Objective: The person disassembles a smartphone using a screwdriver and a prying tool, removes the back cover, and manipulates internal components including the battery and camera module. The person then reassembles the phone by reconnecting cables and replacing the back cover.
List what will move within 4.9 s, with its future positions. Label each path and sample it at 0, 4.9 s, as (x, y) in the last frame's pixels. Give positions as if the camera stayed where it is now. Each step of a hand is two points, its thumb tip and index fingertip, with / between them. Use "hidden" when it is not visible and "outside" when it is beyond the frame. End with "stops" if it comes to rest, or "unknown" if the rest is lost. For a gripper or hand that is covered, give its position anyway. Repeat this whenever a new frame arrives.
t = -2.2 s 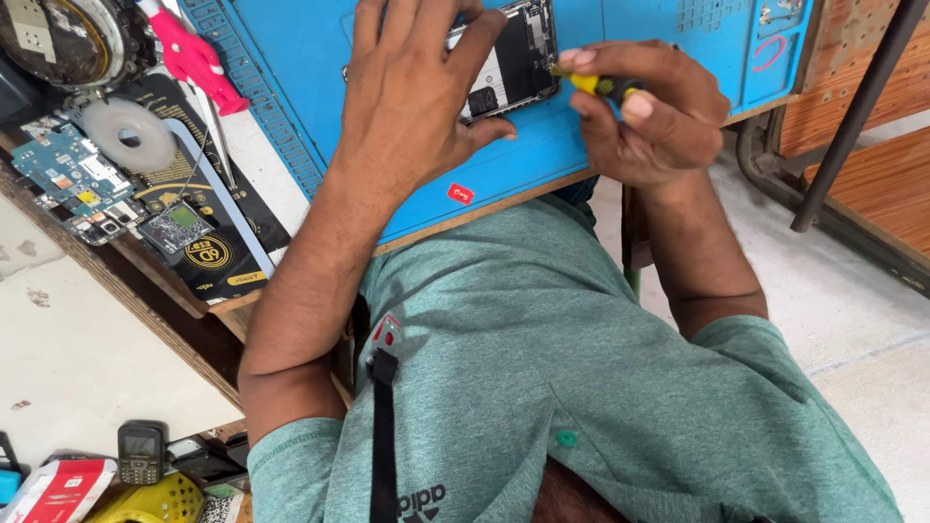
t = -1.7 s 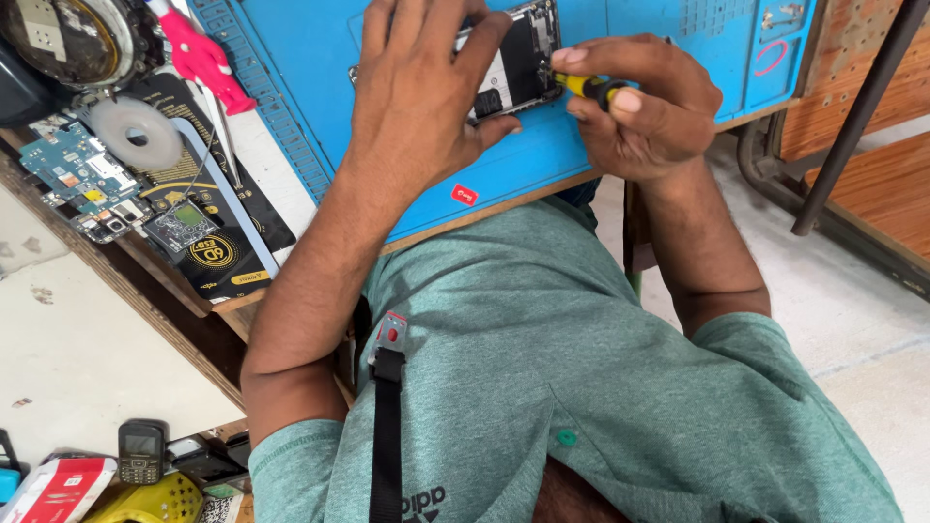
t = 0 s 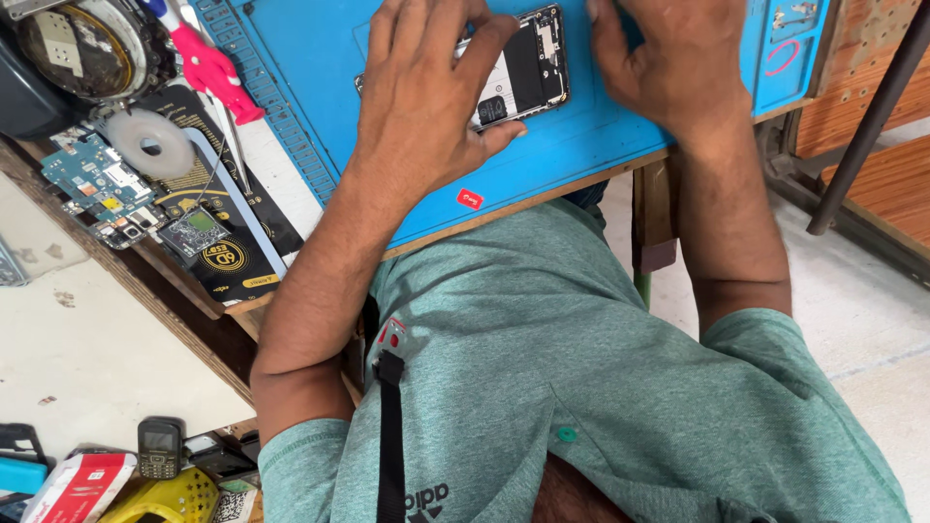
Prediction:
opened smartphone: (482, 76) (501, 84)
left hand: (511, 137)/(503, 38) (535, 89)/(517, 4)

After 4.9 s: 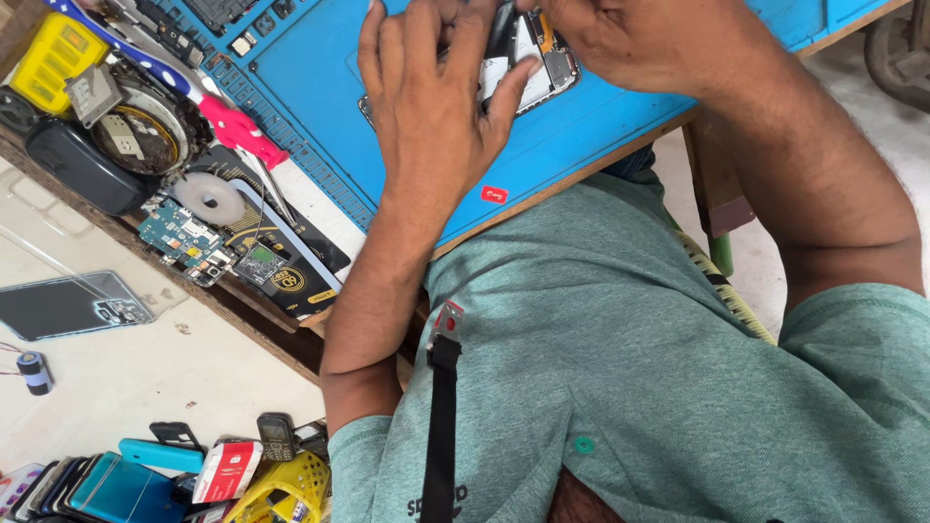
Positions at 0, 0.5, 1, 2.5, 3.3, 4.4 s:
opened smartphone: (491, 76) (505, 71) (477, 95) (450, 128) (463, 128) (463, 132)
left hand: (532, 72)/outside (492, 40)/(484, 3) (451, 59)/(431, 30) (468, 177)/(379, 107) (476, 178)/(381, 112) (472, 188)/(381, 119)

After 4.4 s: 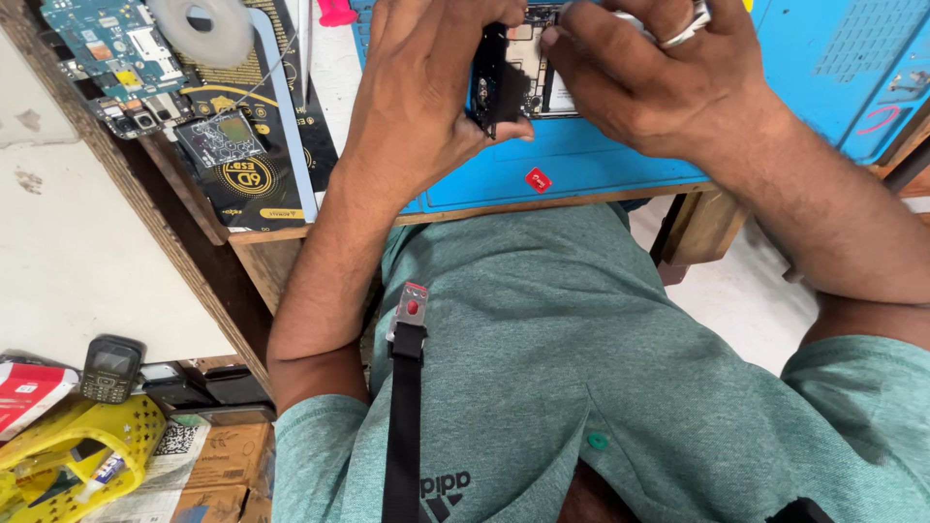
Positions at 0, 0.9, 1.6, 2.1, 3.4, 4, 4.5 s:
opened smartphone: (559, 80) (590, 29) (601, 41) (500, 280) (579, 48) (578, 46) (585, 38)
black motherboard cover with film: (497, 80) (512, 73) (535, 49) (446, 294) (500, 52) (519, 57) (533, 63)
left hand: (540, 144)/(504, 18) (546, 129)/outside (538, 123)/outside (473, 322)/(440, 254) (524, 121)/outside (529, 122)/(486, 4) (523, 118)/(503, 1)
right hand: (602, 51)/(575, 49) (567, 110)/(548, 91) (712, 11)/outside (571, 251)/(554, 240) outside (668, 45)/(686, 1) (627, 109)/(659, 24)

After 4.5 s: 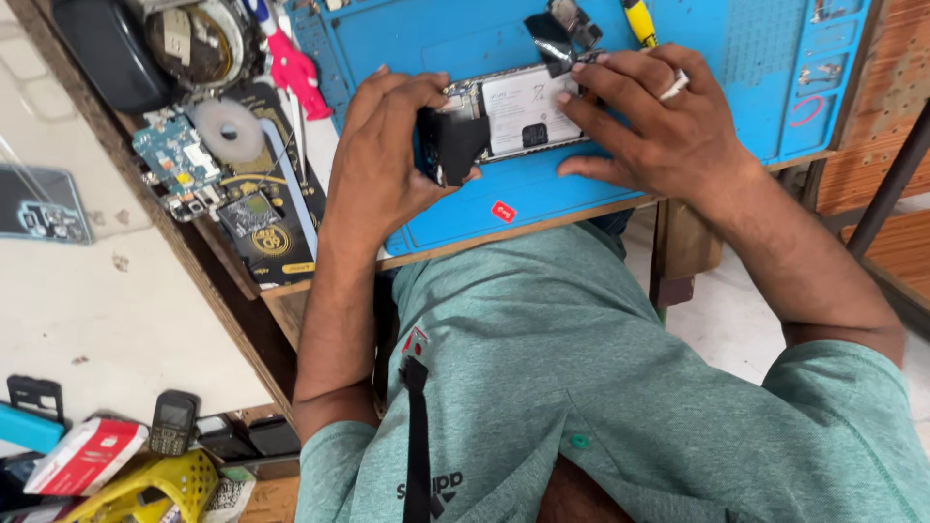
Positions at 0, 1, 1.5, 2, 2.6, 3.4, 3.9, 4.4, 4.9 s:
opened smartphone: (511, 113) (520, 43) (623, 10) (626, 13) (587, 14) (363, 53) (345, 62) (355, 59) (388, 59)
black motherboard cover with film: (450, 142) (322, 93) (434, 106) (439, 103) (460, 99) stops
speaker module with black film: (564, 33) hidden hidden hidden hidden (486, 59) (462, 90) (456, 101) (472, 130)
left hand: (476, 177)/(436, 98) (423, 147)/(353, 46) (466, 161)/(418, 46) (464, 171)/(421, 47) (554, 123)/outside (259, 62)/outside (219, 79)/outside (252, 78)/outside (398, 133)/(431, 2)
right hand: (561, 161)/(568, 96) (589, 48)/(598, 23) (661, 15)/outside (671, 18)/outside (613, 40)/(633, 9) (615, 60)/(648, 32) (629, 72)/(645, 56) (508, 153)/(541, 96) (464, 170)/(496, 108)

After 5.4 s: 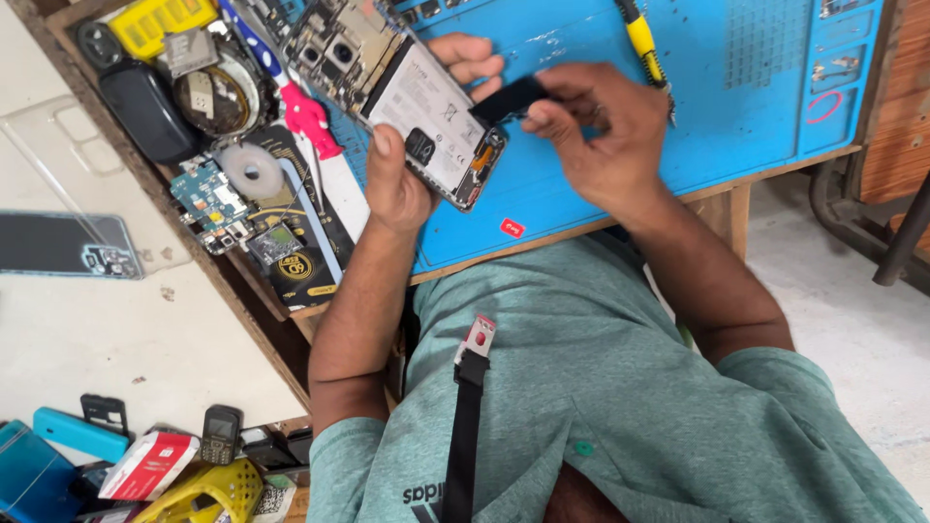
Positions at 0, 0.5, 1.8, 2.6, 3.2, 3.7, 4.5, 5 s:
opened smartphone: (400, 94) (410, 104) (271, 116) (269, 125) (262, 109) (263, 106) (260, 112) (296, 117)
speaker module with black film: (511, 100) (519, 111) (379, 73) (393, 82) (397, 82) (395, 84) (395, 92) (427, 77)
left hand: (379, 136)/(453, 47) (383, 121)/(463, 58) (187, 170)/(232, 73) (195, 182)/(224, 58) (184, 178)/(216, 43) (194, 178)/(220, 44) (185, 180)/(221, 46) (207, 173)/(279, 28)
right hand: (534, 101)/(545, 77) (543, 78)/(556, 70) (696, 48)/(704, 45) (532, 174)/(559, 71) (539, 168)/(566, 48) (507, 164)/(563, 25) (668, 112)/(712, 84) (778, 81)/(745, 68)

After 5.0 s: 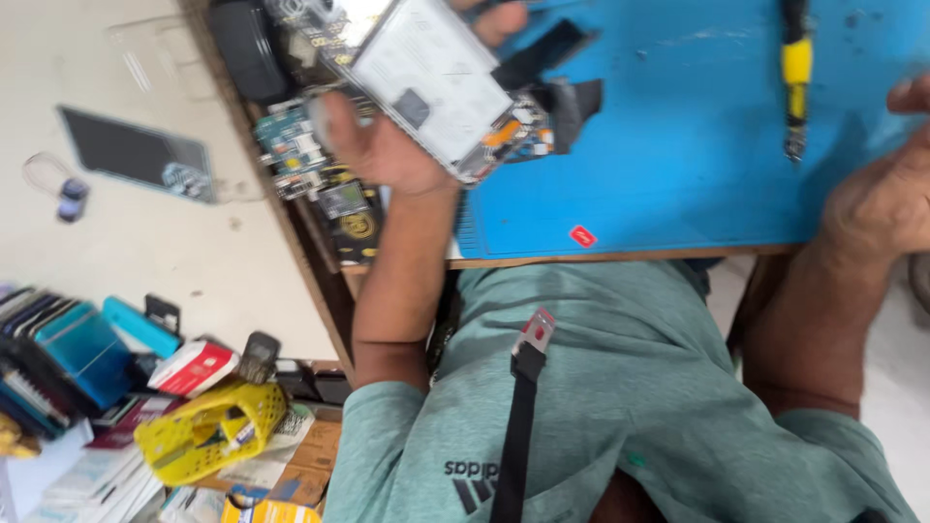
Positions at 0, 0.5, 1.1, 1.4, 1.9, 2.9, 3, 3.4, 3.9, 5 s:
opened smartphone: (407, 70) (422, 77) (452, 86) (465, 88) (459, 87) (478, 71) (481, 70) (481, 70) (482, 72) (535, 78)
speaker module with black film: (545, 52) (549, 63) (575, 82) (597, 86) (612, 88) (612, 79) (614, 80) (615, 81) (610, 92) hidden
left hand: (315, 108)/outside (345, 114)/outside (398, 123)/(502, 7) (423, 131)/(524, 13) (429, 142)/(529, 26) (403, 85)/outside (403, 86)/outside (403, 91)/outside (400, 92)/outside (442, 39)/(557, 20)
right hand: (927, 127)/(890, 105) (913, 131)/(864, 146) (656, 132)/(699, 68) (636, 92)/(633, 58) (644, 93)/(657, 67) (645, 91)/(661, 67) (646, 92)/(660, 68) (649, 92)/(662, 66) (647, 96)/(659, 69) (551, 49)/(557, 22)

